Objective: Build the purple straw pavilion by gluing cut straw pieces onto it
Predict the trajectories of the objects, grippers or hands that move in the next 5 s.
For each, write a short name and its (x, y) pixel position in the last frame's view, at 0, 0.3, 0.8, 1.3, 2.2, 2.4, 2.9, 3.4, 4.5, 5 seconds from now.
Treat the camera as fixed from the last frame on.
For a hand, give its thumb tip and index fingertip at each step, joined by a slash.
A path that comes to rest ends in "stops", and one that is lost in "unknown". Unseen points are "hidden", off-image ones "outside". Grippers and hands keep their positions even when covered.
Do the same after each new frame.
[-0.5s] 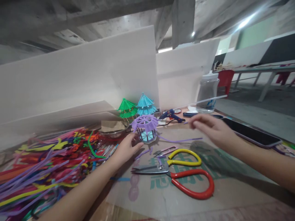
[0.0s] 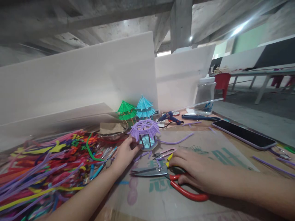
red and yellow scissors: (171, 174) (174, 172) (178, 170) stops
blue hot glue gun: (168, 116) (168, 116) (168, 116) (168, 116) (168, 116) (168, 116) (168, 116) (170, 111) (174, 133) (172, 142)
left hand: (141, 145)/(138, 145) (143, 146)/(138, 143) (141, 145)/(138, 148) (139, 144)/(136, 138) (141, 145)/(140, 143) (141, 145)/(140, 143) (142, 145)/(140, 144) (141, 145)/(140, 144) (141, 145)/(141, 137) unknown

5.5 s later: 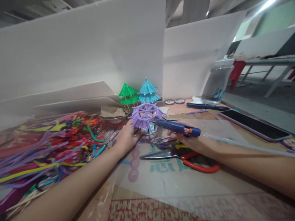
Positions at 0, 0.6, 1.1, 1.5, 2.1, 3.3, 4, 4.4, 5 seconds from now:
left hand: (143, 130)/(141, 125) (142, 130)/(142, 123) (143, 129)/(142, 120) (142, 130)/(142, 119) (142, 130)/(142, 120) stops

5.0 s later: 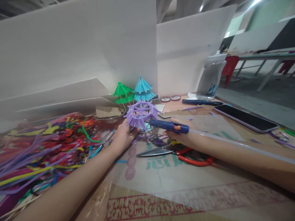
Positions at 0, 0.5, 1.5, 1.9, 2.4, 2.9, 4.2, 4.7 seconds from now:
blue hot glue gun: (169, 126) (171, 125) (178, 98) (167, 99) stops
left hand: (139, 128)/(138, 120) (139, 128)/(139, 117) (139, 128)/(136, 127) (139, 128)/(137, 125) stops
right hand: (164, 132)/(169, 131) (164, 131)/(170, 131) (175, 102)/(172, 107) (169, 101)/(168, 103) (175, 110)/(177, 107) (153, 137)/(150, 139) (145, 121)/(148, 127) (144, 122)/(148, 129)

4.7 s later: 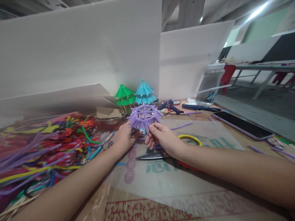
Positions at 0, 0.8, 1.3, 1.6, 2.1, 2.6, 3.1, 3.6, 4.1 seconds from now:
right hand: (146, 125)/(149, 132) (145, 127)/(147, 136) (145, 126)/(147, 139) (149, 123)/(151, 124) (147, 132)/(142, 120) (149, 128)/(146, 120) (149, 128)/(147, 121) (152, 125)/(146, 117) (175, 113)/(183, 114)

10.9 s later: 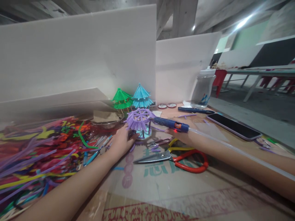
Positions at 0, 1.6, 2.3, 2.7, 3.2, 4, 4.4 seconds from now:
blue hot glue gun: (171, 124) (171, 125) (171, 123) (171, 123) (173, 122) (164, 108) (164, 108)
right hand: (165, 130)/(167, 130) (164, 129)/(167, 130) (165, 128)/(169, 130) (164, 128)/(170, 130) (165, 127)/(168, 131) (163, 112)/(166, 112) (172, 118)/(172, 119)

